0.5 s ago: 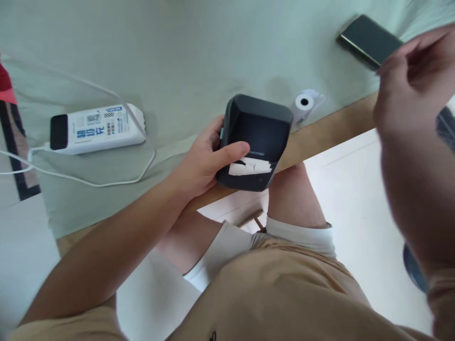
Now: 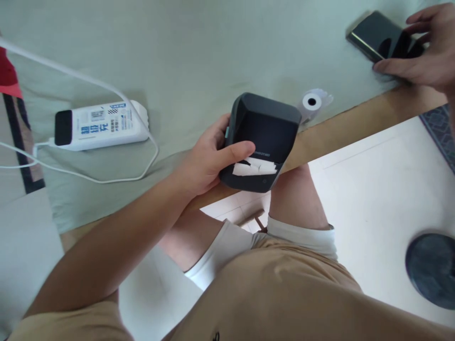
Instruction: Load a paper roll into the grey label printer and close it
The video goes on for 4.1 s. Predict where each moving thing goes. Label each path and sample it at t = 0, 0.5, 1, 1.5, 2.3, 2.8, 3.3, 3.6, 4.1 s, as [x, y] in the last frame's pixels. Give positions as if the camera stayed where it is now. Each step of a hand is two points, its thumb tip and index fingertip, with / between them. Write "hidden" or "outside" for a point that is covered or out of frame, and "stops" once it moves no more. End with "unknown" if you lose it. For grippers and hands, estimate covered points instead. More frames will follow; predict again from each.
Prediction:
white paper roll with wide black core: hidden hidden hidden [253, 137] [337, 104] [378, 87] [353, 79] stops
left hand: [254, 142]/[254, 123] [254, 140]/[254, 124] [236, 117]/[244, 122] [233, 119]/[245, 123] [242, 118]/[252, 126] stops

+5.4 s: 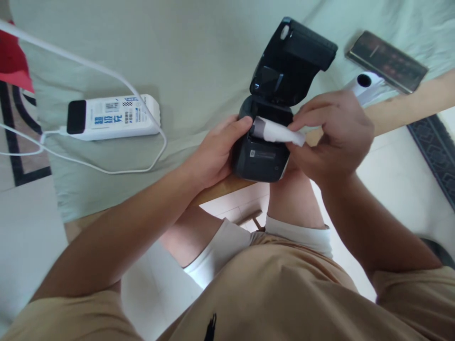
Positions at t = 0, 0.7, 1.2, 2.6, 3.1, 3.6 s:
white paper roll with narrow core: [276, 132] [267, 138] hidden hidden hidden hidden
left hand: [253, 114]/[260, 123] [272, 149]/[255, 106] [266, 131]/[260, 117] unknown
right hand: [281, 131]/[281, 133] [341, 106]/[356, 56] [279, 137]/[277, 98] [270, 130]/[269, 89] [281, 140]/[272, 103] [274, 145]/[263, 99]

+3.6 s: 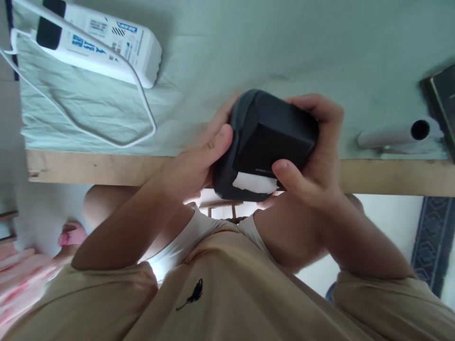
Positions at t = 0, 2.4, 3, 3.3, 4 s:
grey label printer: [263, 145] [247, 135] stops
white paper roll with wide black core: [398, 135] [398, 135] [403, 128] [410, 120] [369, 122]
white paper roll with narrow core: hidden [389, 99] [316, 112] stops
left hand: [241, 107]/[261, 103] [235, 118]/[236, 127] [240, 122]/[239, 125] [233, 123]/[235, 127] [240, 119]/[237, 130]
right hand: [268, 168]/[281, 105] [351, 105]/[363, 88] unknown

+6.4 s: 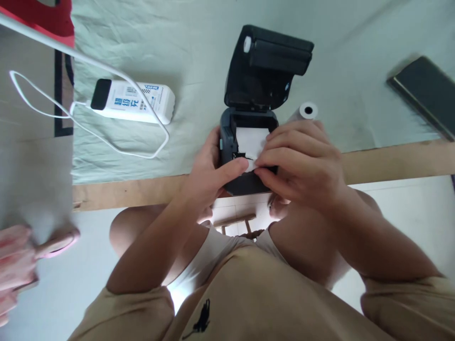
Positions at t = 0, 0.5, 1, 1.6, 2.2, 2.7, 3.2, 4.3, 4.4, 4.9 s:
white paper roll with wide black core: [251, 143] [257, 146] [257, 149] [258, 151] hidden hidden hidden [382, 95] [370, 92] [365, 99]
dark smartphone: [427, 97] [427, 97] [427, 97] [427, 97] [427, 97] [427, 97] [427, 97] [427, 97] [427, 97] [433, 86]
left hand: [249, 156]/[239, 135] [255, 153]/[241, 132] [259, 160]/[240, 132] [256, 166]/[241, 130] [252, 148]/[242, 133] [222, 120]/[235, 135] [223, 124]/[230, 139] [239, 133]/[241, 142] stops
right hand: [255, 165]/[258, 165] [249, 173]/[256, 174] [285, 152]/[292, 142] [317, 141]/[338, 101] [257, 150]/[299, 173] [265, 149]/[300, 167] [295, 132]/[310, 134] [342, 105]/[358, 91] [333, 110]/[355, 84] [387, 96]/[441, 62]

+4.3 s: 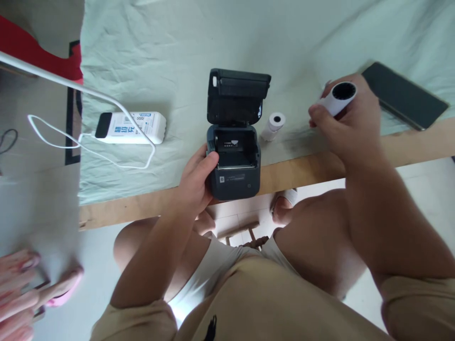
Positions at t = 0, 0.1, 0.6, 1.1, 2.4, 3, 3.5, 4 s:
white paper roll with wide black core: [334, 100] [327, 99] [321, 105] stops
white paper roll with narrow core: [274, 126] [274, 126] [274, 126] [274, 126] [277, 125] [248, 149] [234, 156] [237, 161]
dark smartphone: [405, 96] [405, 96] [386, 86] [381, 96] [377, 104] stops
left hand: [217, 146]/[223, 153] [218, 145]/[223, 152] [217, 146]/[221, 152] [216, 145]/[220, 149] [217, 147]/[221, 151] [217, 146]/[222, 153] [219, 148]/[224, 150] [239, 185]/[223, 144]
right hand: [310, 110]/[321, 98] [305, 116]/[319, 92] [355, 97]/[395, 64] [346, 115]/[395, 77] [272, 132]/[271, 102] [256, 148]/[243, 134] [241, 163]/[241, 168] [263, 145]/[276, 91]

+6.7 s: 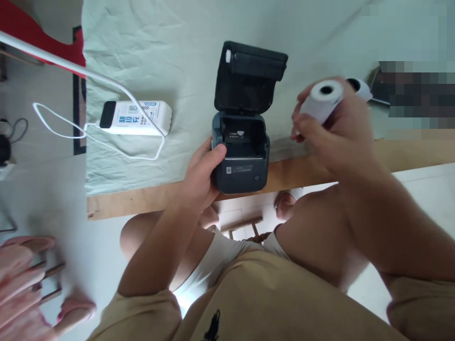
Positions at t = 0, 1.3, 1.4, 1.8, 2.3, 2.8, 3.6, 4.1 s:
white paper roll with wide black core: [358, 90] [346, 102] [292, 142] [252, 134] [247, 140] [249, 140] [245, 149] [244, 152]
white paper roll with narrow core: [318, 106] [288, 122] stops
left hand: [225, 137]/[229, 148] [226, 139]/[229, 148] [225, 138]/[229, 145] [229, 140]/[229, 144] [227, 141]/[227, 143] [229, 143]/[232, 143] [227, 139]/[229, 146] [245, 169]/[229, 130]
right hand: [289, 120]/[296, 102] [313, 122]/[331, 74] [278, 150]/[280, 112] [248, 143]/[251, 138] [260, 140]/[248, 150] [255, 144]/[247, 137] [257, 149]/[256, 158] [276, 137]/[276, 103]

